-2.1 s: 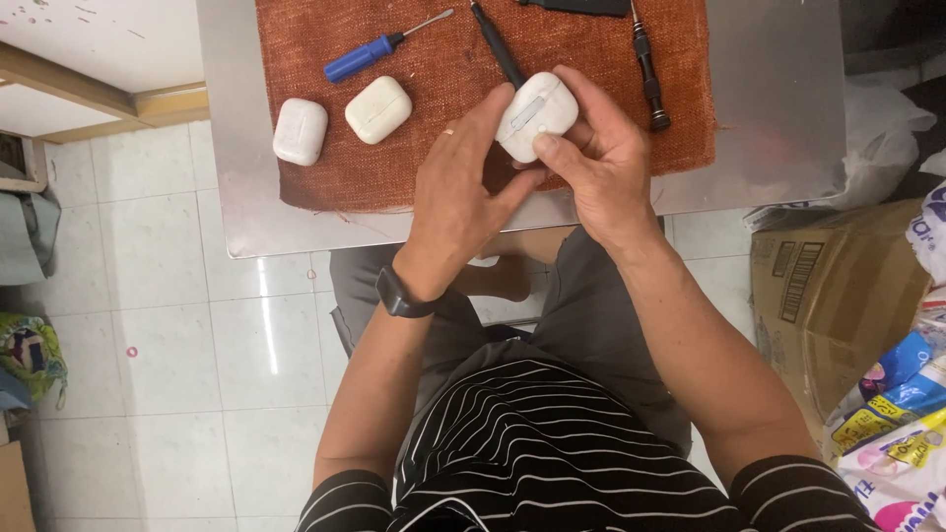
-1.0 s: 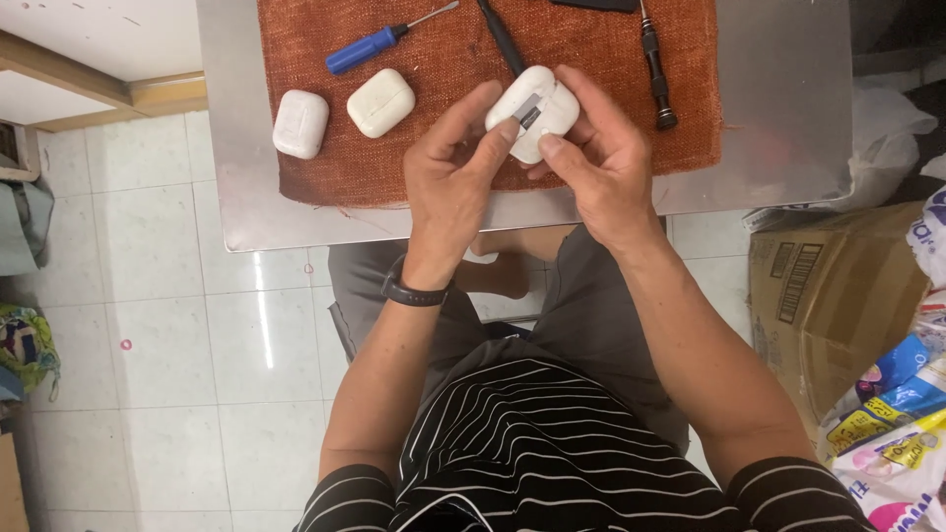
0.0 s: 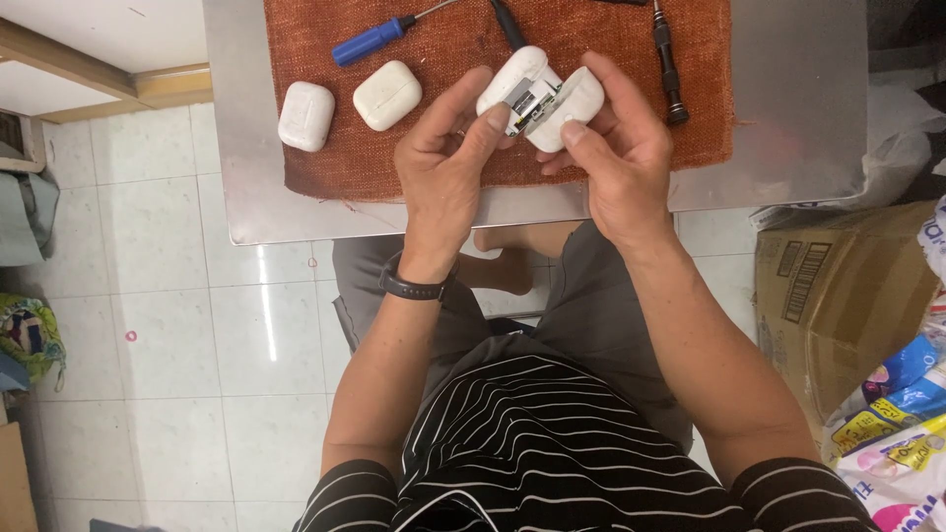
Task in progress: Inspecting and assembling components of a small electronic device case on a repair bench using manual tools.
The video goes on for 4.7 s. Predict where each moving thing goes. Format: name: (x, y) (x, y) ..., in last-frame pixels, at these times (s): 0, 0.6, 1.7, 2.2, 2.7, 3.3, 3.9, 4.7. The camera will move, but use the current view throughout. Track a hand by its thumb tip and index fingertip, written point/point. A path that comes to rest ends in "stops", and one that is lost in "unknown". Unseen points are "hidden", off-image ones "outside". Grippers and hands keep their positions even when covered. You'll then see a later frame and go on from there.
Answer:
white earbud case lid with inner electronics assembly: (519, 89) (500, 82) (316, 74) (292, 75) (197, 151) (160, 147) (154, 119) (168, 85)
white earbud case outer shell: (566, 111) (559, 96) (552, 124) (553, 122) (567, 127) (593, 128) (586, 128) (581, 128)
left hand: (502, 115)/(484, 73) (470, 100)/(465, 64) (358, 93)/(346, 26) (339, 94)/(324, 32) (247, 117)/(195, 86) (223, 167)/(167, 90) (216, 103)/(153, 62) (217, 121)/(190, 36)
right hand: (567, 128)/(588, 58) (560, 93)/(575, 60) (562, 113)/(568, 85) (563, 112)/(574, 80) (582, 111)/(589, 82) (612, 115)/(617, 86) (605, 114)/(608, 84) (597, 110)/(601, 79)

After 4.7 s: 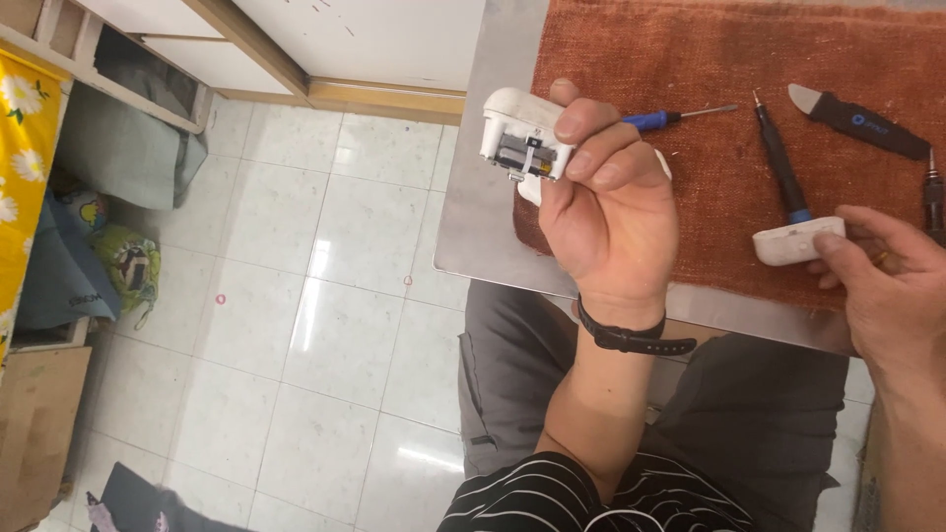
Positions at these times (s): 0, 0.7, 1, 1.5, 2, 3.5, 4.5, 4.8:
white earbud case lid with inner electronics assembly: (523, 130) (717, 114) (726, 128) (748, 142) (804, 192) (794, 194) (863, 219) (857, 222)
left hand: (561, 172)/(554, 94) (684, 139)/(655, 98) (694, 149)/(660, 109) (722, 165)/(678, 126) (779, 200)/(755, 160) (773, 199)/(749, 165) (846, 225)/(830, 186) (844, 229)/(833, 187)
right hand: (823, 231)/(836, 204) (815, 237)/(835, 209) (818, 235)/(836, 205) (826, 235)/(843, 204) (844, 246)/(852, 209) (841, 230)/(859, 201) (860, 247)/(931, 178) (854, 247)/(908, 179)

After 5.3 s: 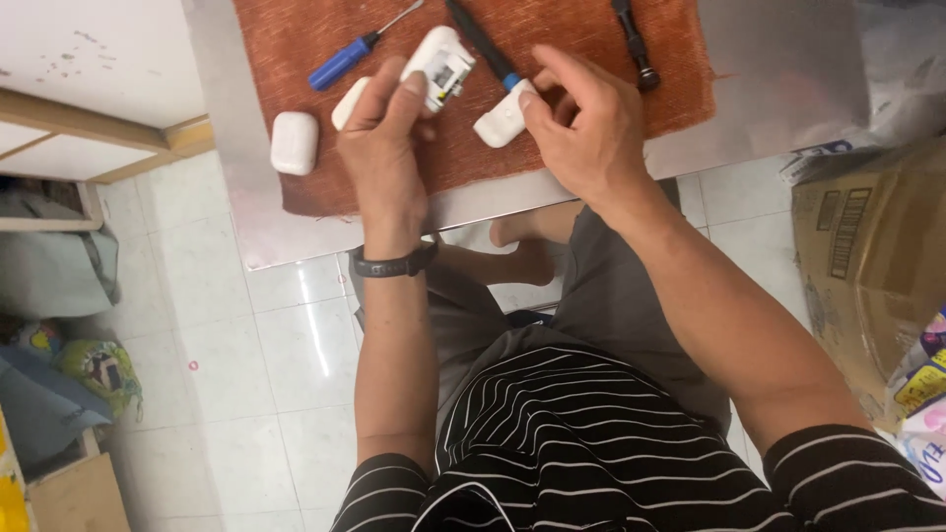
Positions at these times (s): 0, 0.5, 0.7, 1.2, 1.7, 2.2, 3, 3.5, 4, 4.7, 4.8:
white earbud case lid with inner electronics assembly: (438, 68) (439, 67) (442, 69) (480, 85) (481, 88) (487, 92) (487, 119) (494, 111) (495, 109) (491, 97) (487, 105)
white earbud case outer shell: (504, 117) (501, 119) (508, 114) (508, 109) (508, 108) (507, 107) (498, 137) (500, 132) (499, 130) (489, 111) (486, 114)
left hand: (420, 80)/(402, 57) (420, 81)/(409, 57) (423, 82)/(412, 59) (464, 99)/(448, 74) (468, 103)/(454, 78) (477, 110)/(463, 84) (489, 156)/(479, 100) (492, 155)/(484, 88) (498, 155)/(480, 85) (483, 134)/(478, 66) (487, 134)/(449, 57)
right hand: (529, 91)/(534, 54) (473, 161)/(511, 35) (486, 150)/(518, 38) (470, 143)/(532, 31) (468, 142)/(531, 31) (472, 143)/(529, 31) (502, 161)/(494, 66) (504, 129)/(509, 99) (501, 136)/(505, 101) (496, 134)/(487, 73) (503, 112)/(494, 91)

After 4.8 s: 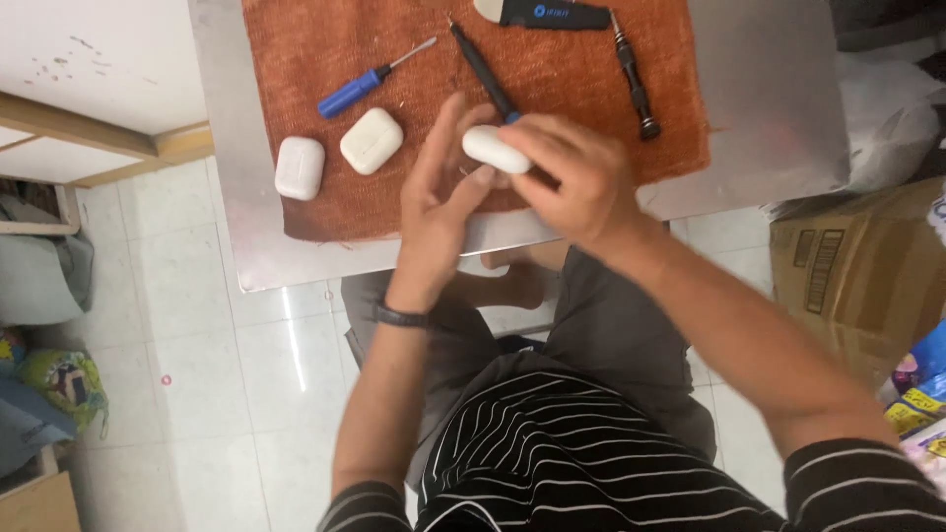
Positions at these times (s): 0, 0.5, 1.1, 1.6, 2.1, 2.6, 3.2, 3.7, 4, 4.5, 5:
white earbud case lid with inner electronics assembly: (495, 145) (483, 142) (508, 163) (512, 162) (531, 161) (514, 157) (520, 144) (530, 141) (518, 147) (532, 136) (525, 141)
white earbud case outer shell: (495, 155) (499, 159) (512, 173) (526, 179) (530, 153) (529, 159) (546, 158) (545, 156) (543, 165) (549, 151) (538, 156)
left hand: (494, 173)/(461, 98) (492, 183)/(462, 102) (513, 189)/(500, 142) (515, 170)/(511, 140) (517, 202)/(517, 185) (475, 173)/(454, 133) (495, 157)/(490, 112) (477, 156)/(482, 126) (444, 124)/(486, 140) (523, 159)/(503, 109) (532, 175)/(510, 122)
right hand: (509, 151)/(503, 133) (499, 186)/(517, 135) (512, 195)/(512, 172) (515, 185)/(524, 202) (530, 170)/(530, 130) (523, 182)/(531, 144) (540, 171)/(519, 139) (541, 168)/(528, 135) (539, 178)/(527, 173) (553, 170)/(543, 142) (545, 173)/(537, 139)

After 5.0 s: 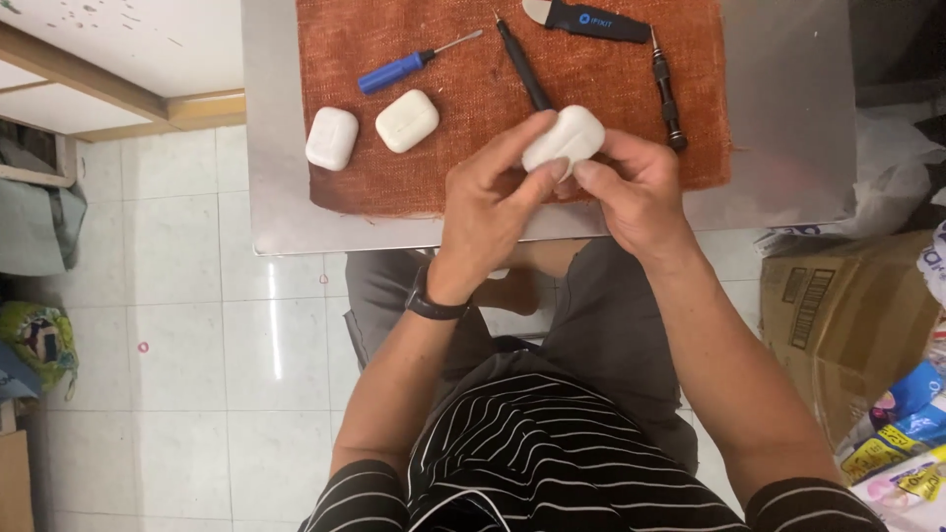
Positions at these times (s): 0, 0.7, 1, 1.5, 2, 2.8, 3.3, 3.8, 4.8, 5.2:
white earbud case lid with inner electronics assembly: (559, 136) (557, 155) (553, 153) (561, 148) (559, 154) (553, 163) (547, 159) (554, 152) (339, 1) (339, 1)
white earbud case outer shell: (569, 152) (562, 171) (560, 177) (567, 169) (568, 169) (562, 177) (557, 170) (562, 168) (346, 10) (346, 10)
cream-white earbud charging case: (406, 120) (406, 120) (406, 120) (406, 120) (406, 120) (406, 120) (406, 120) (406, 120) (406, 120) (507, 145)
left hand: (563, 168)/(551, 113) (510, 145)/(541, 150) (498, 111)/(523, 114) (535, 140)/(545, 145) (569, 206)/(560, 118) (536, 166)/(544, 138) (548, 176)/(538, 117) (553, 166)/(538, 114) (395, 83)/(389, 45) (490, 139)/(499, 111)
right hand: (571, 171)/(567, 138) (554, 180)/(552, 163) (553, 190)/(555, 174) (558, 185)/(564, 159) (560, 176)/(562, 148) (558, 193)/(572, 115) (551, 193)/(580, 103) (558, 188)/(586, 96) (570, 170)/(556, 163) (545, 182)/(548, 126)

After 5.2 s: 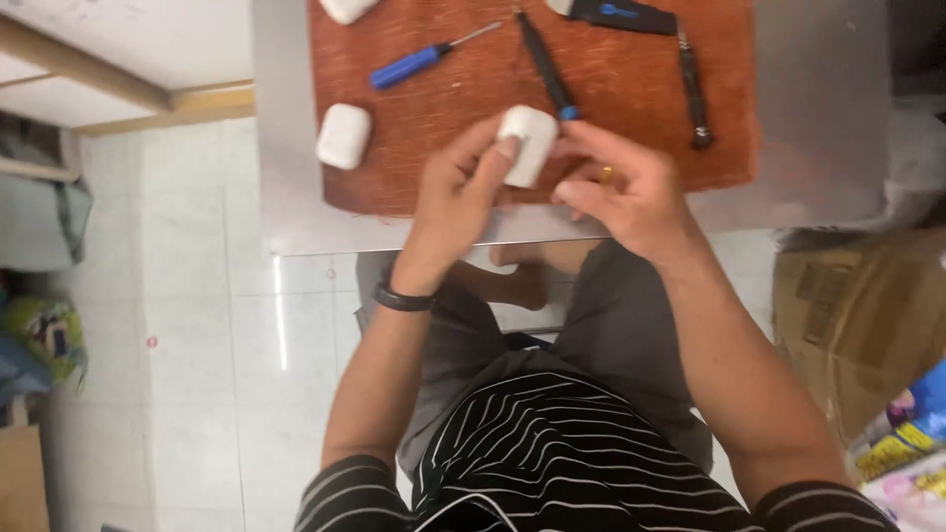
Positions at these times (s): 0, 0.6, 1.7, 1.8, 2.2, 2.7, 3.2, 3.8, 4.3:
cream-white earbud charging case: (525, 146) (587, 151) (610, 144) (597, 130) (588, 145) (569, 160) (575, 155) (563, 144) (564, 155)
white wireless earbud: hidden hidden (623, 157) (616, 135) (603, 149) (589, 164) (596, 164) (578, 156) (566, 157)
left hand: (507, 140)/(516, 110) (576, 138)/(576, 111) (627, 179)/(633, 86) (619, 159)/(600, 68) (591, 178)/(579, 82) (557, 142)/(549, 108) (550, 150)/(553, 118) (602, 173)/(568, 140) (571, 170)/(580, 144)
right hand: (563, 184)/(566, 125) (581, 171)/(578, 144) (625, 128)/(576, 142) (653, 120)/(581, 136) (602, 167)/(579, 162) (581, 190)/(572, 154) (565, 184)/(573, 138) (562, 184)/(568, 131) (559, 192)/(559, 174)

